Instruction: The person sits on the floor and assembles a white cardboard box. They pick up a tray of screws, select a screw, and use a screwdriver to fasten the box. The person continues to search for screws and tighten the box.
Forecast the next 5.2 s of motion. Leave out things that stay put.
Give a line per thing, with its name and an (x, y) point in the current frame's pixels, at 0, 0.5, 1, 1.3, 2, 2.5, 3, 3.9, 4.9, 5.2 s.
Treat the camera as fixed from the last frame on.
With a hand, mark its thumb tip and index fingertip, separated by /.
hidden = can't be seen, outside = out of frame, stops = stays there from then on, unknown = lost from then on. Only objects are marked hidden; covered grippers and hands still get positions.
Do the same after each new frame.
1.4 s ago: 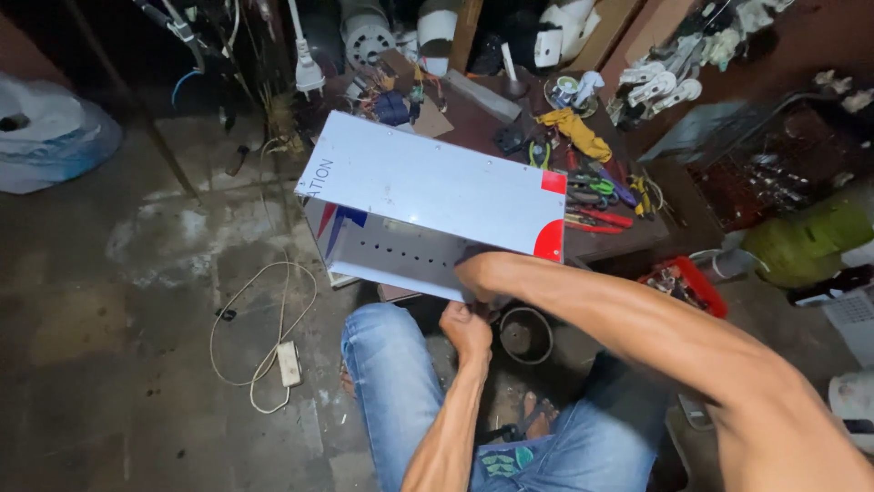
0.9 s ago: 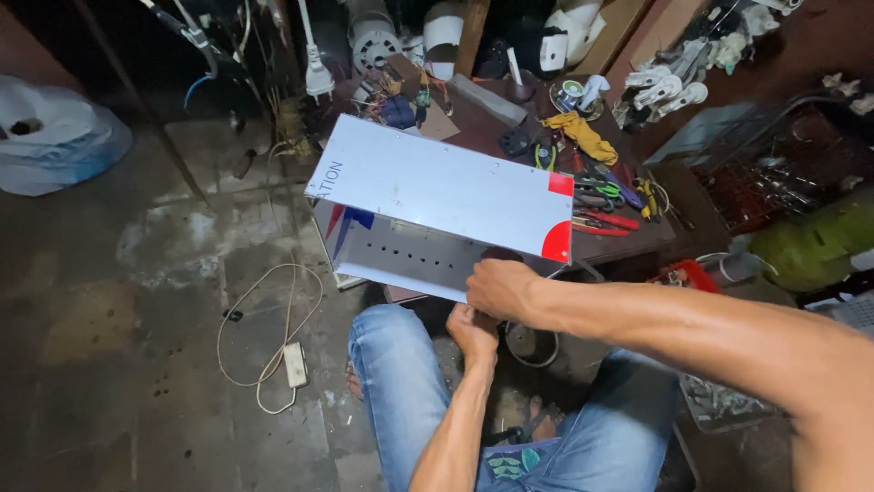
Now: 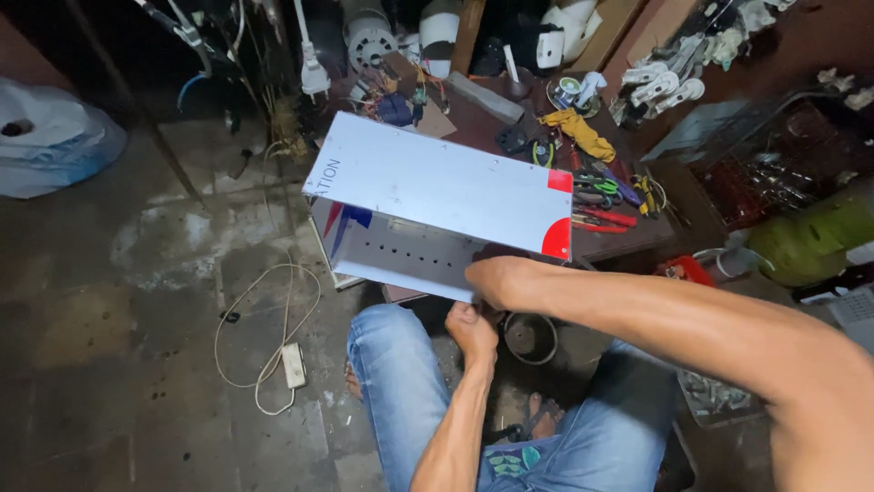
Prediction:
left hand: (473, 310)/(487, 308) (476, 309)/(485, 309) (481, 305)/(489, 304) (474, 306)/(485, 309) (488, 298)/(491, 299) (474, 311)/(484, 312) (476, 315)/(483, 311) (473, 309)/(487, 308) (476, 314)/(484, 315) (474, 318)/(481, 318)
right hand: (490, 290)/(497, 286) (498, 301)/(501, 296) (488, 301)/(487, 295) (491, 297)/(499, 296) (477, 287)/(485, 295) (495, 310)/(499, 295) (501, 298)/(505, 290) (491, 291)/(493, 295) (493, 286)/(496, 268) (504, 306)/(504, 290)

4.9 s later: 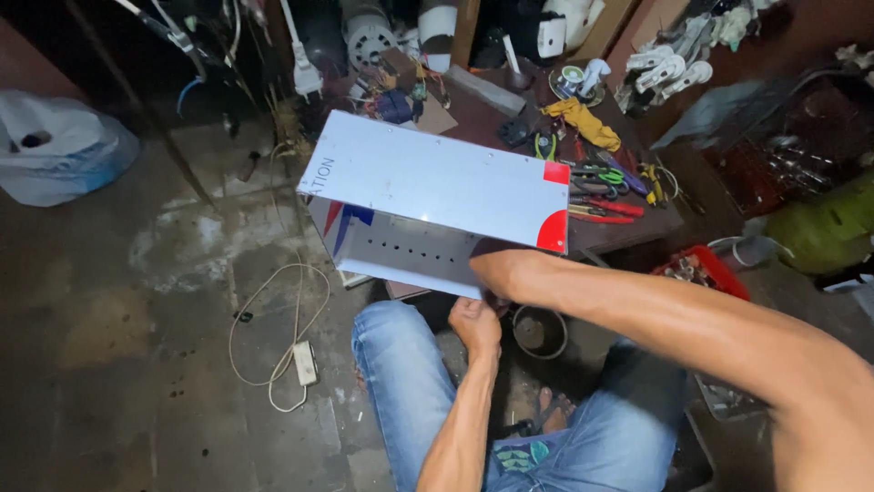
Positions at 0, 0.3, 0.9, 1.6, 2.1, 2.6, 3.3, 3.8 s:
right hand: (497, 279)/(499, 260) (509, 298)/(508, 282) (484, 268)/(499, 272) (499, 266)/(507, 266) (495, 270)/(506, 269) (491, 262)/(501, 268) stops

